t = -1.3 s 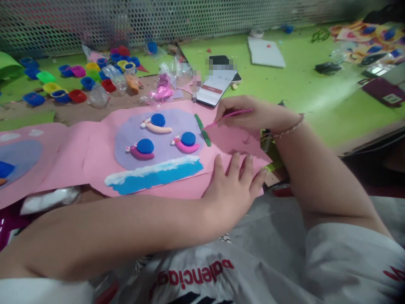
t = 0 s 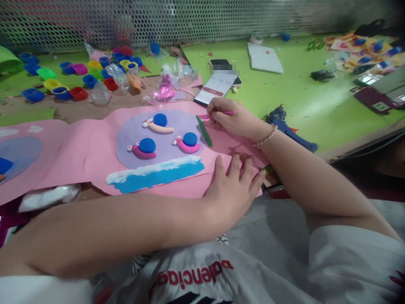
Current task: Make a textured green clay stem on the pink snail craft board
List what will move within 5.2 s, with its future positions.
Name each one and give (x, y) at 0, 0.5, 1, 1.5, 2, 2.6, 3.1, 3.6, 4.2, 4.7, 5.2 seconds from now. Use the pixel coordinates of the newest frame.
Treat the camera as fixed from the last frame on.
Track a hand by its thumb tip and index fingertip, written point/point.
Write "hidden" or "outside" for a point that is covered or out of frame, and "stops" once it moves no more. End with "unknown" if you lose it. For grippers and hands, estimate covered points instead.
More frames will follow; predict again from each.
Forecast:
pink clay sculpting tool: (218, 114) (215, 117) (216, 116) (215, 119) (217, 116) (215, 120) (214, 123) (215, 121) (217, 119) (216, 124) (215, 129)
right hand: (215, 118)/(211, 118) (213, 120)/(209, 121) (213, 119)/(210, 120) (211, 120)/(208, 122) (214, 118)/(213, 119) (213, 122)/(210, 124) (210, 124)/(211, 128) (212, 123)/(211, 126) (216, 122)/(213, 124) (213, 125)/(213, 129) (210, 129)/(214, 132)

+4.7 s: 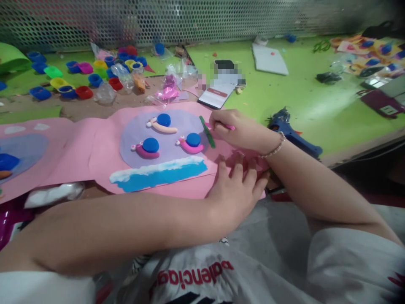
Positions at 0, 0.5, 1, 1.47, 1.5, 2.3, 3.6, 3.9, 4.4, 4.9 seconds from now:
pink clay sculpting tool: (220, 125) (219, 129) (220, 128) (219, 131) (219, 132) (222, 131) (220, 134) (220, 135) (224, 134) (225, 136)
right hand: (217, 126)/(217, 130) (214, 130)/(218, 133) (215, 129)/(217, 132) (215, 131)/(218, 134) (214, 131)/(218, 134) (217, 133)/(219, 137) (213, 134)/(221, 136) (214, 136)/(220, 138) (217, 135)/(223, 138) (219, 136)/(222, 140)

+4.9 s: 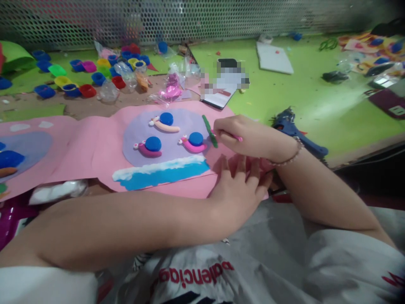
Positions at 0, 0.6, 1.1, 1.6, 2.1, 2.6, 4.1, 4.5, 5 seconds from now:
pink clay sculpting tool: (228, 135) (225, 140) (227, 138) (228, 139) (222, 145) (234, 142) (229, 146) (228, 148) (233, 146)
right hand: (222, 136)/(225, 140) (218, 140)/(227, 142) (220, 139)/(226, 141) (220, 139)/(225, 143) (216, 145)/(224, 147) (232, 144)/(228, 148) (226, 146)/(223, 149) (224, 147)/(224, 151) (232, 146)/(228, 149)

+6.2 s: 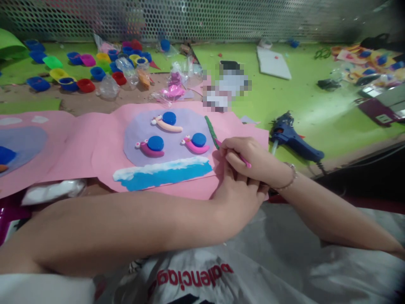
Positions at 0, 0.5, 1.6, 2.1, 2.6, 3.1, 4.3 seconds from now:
pink clay sculpting tool: (235, 154) (238, 150) (244, 148) (247, 159) (236, 160) (232, 160) (231, 159)
left hand: (251, 192)/(267, 177) (250, 195)/(266, 177) (253, 193)/(265, 174) (249, 202)/(258, 187) (243, 209)/(247, 191) unknown
right hand: (232, 154)/(229, 160) (236, 151)/(230, 158) (236, 148)/(237, 157) (241, 154)/(232, 149) (234, 159)/(221, 153) (231, 160)/(218, 156) (231, 159)/(218, 156)

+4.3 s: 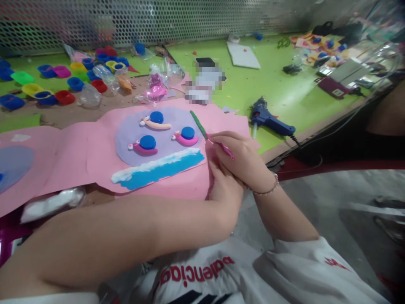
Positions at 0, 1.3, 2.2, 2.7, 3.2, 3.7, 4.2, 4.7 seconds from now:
pink clay sculpting tool: (220, 145) (221, 146) (216, 135) (216, 136) (215, 136) (217, 135) (215, 135) (218, 133)
left hand: (230, 188)/(236, 167) (230, 187)/(235, 166) (237, 179)/(242, 167) (234, 182)/(240, 168) stops
right hand: (220, 145)/(207, 145) (219, 145)/(207, 144) (213, 135)/(202, 132) (213, 135)/(202, 134) (213, 136)/(203, 133) (213, 134)/(202, 131) (212, 135)/(201, 133) (215, 132)/(204, 130)

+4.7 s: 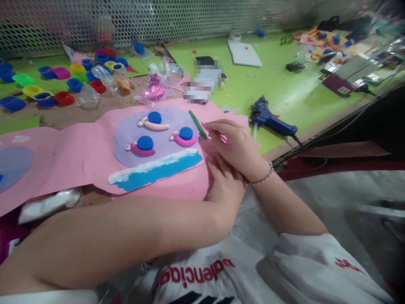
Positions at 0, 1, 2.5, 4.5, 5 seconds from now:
pink clay sculpting tool: (216, 133) (224, 137) (211, 98) (234, 112) (234, 106)
pink snail craft board: (142, 153) (141, 153) (142, 154) (143, 161) (147, 155)
left hand: (233, 184)/(240, 166) (235, 182)/(242, 169) (240, 175)/(248, 165) outside outside
right hand: (213, 133)/(202, 130) (222, 137)/(212, 135) (199, 101)/(200, 105) (227, 107)/(235, 110) (227, 107)/(233, 109)

